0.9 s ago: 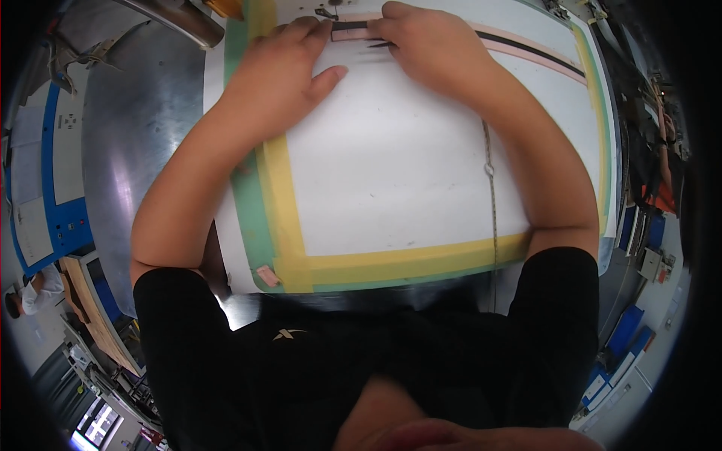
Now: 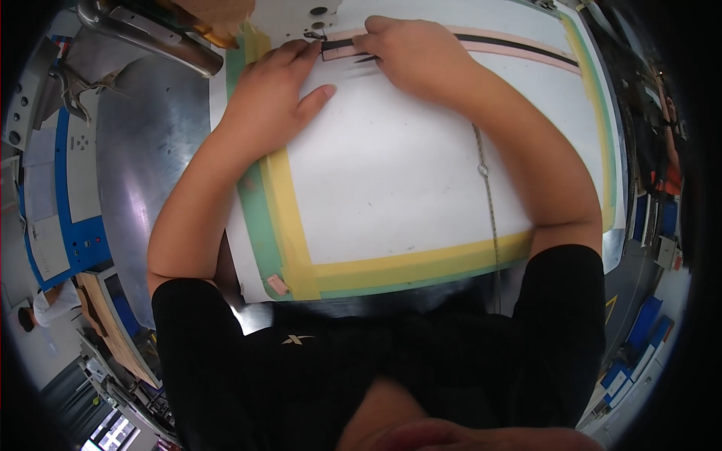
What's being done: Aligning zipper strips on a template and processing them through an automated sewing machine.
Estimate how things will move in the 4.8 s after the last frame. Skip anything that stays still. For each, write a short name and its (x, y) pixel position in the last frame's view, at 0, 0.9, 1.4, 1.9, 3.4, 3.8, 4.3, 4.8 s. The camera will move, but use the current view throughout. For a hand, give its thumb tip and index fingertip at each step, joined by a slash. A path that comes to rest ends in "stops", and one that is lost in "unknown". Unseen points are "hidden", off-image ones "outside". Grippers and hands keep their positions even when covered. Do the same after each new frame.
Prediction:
white template with yellow-green taped border: (397, 141) (394, 141) (390, 143) (392, 141) (404, 109) (390, 117) (382, 124) (357, 129)
black zipper strip with metal clasp: (451, 36) (444, 36) (435, 37) (424, 37) (402, 29) (382, 32) (370, 32) (337, 37)
black thread snips on a cord: (375, 58) (374, 61) (372, 64) (371, 64) (467, 49) (448, 51) (428, 51) (438, 52)
left hand: (326, 88)/(313, 44) (323, 86)/(307, 46) (320, 87)/(306, 48) (323, 85)/(313, 50) (354, 72)/(330, 42) (369, 71)/(348, 37) stops
right hand: (387, 54)/(366, 46) (386, 54)/(362, 45) (383, 56)/(360, 45) (383, 55)/(361, 45) (475, 52)/(452, 31) (459, 51)/(434, 32) (438, 51)/(412, 33) (449, 53)/(418, 35)

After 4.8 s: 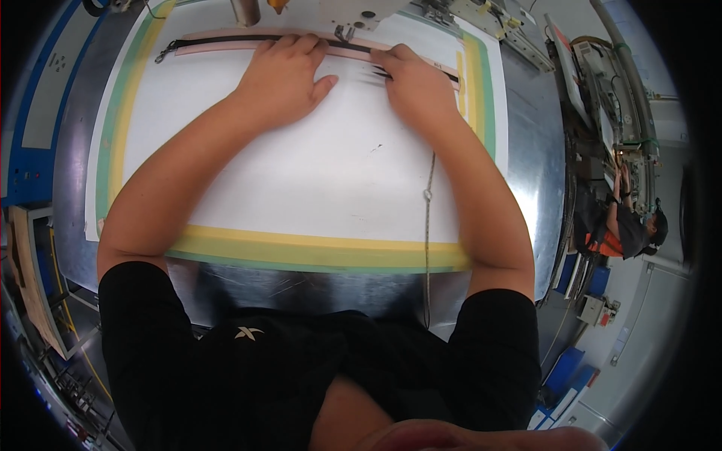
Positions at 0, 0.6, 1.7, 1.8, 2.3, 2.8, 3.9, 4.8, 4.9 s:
white template with yellow-green taped border: (296, 122) (261, 119) (230, 115) (225, 114) (224, 113) (232, 116) (250, 63) (243, 75) (249, 75)
black zipper strip with metal clasp: (307, 39) (266, 42) (229, 41) (225, 40) (222, 38) (237, 41) hidden hidden hidden
black thread snips on a cord: (387, 74) (408, 83) (366, 69) (359, 68) (358, 67) (379, 73) hidden hidden hidden
left hand: (325, 77)/(319, 45) (300, 75)/(294, 46) (317, 76)/(314, 45) (319, 75)/(315, 44) (325, 74)/(323, 44) (213, 68)/(204, 41) (221, 35)/(213, 12) (205, 31)/(205, 14) (206, 32)/(205, 15)
right hand: (396, 77)/(376, 56) (415, 86)/(397, 64) (372, 71)/(354, 52) (369, 72)/(350, 51) (365, 68)/(346, 49) (385, 75)/(371, 56) (495, 221)/(494, 206) unknown

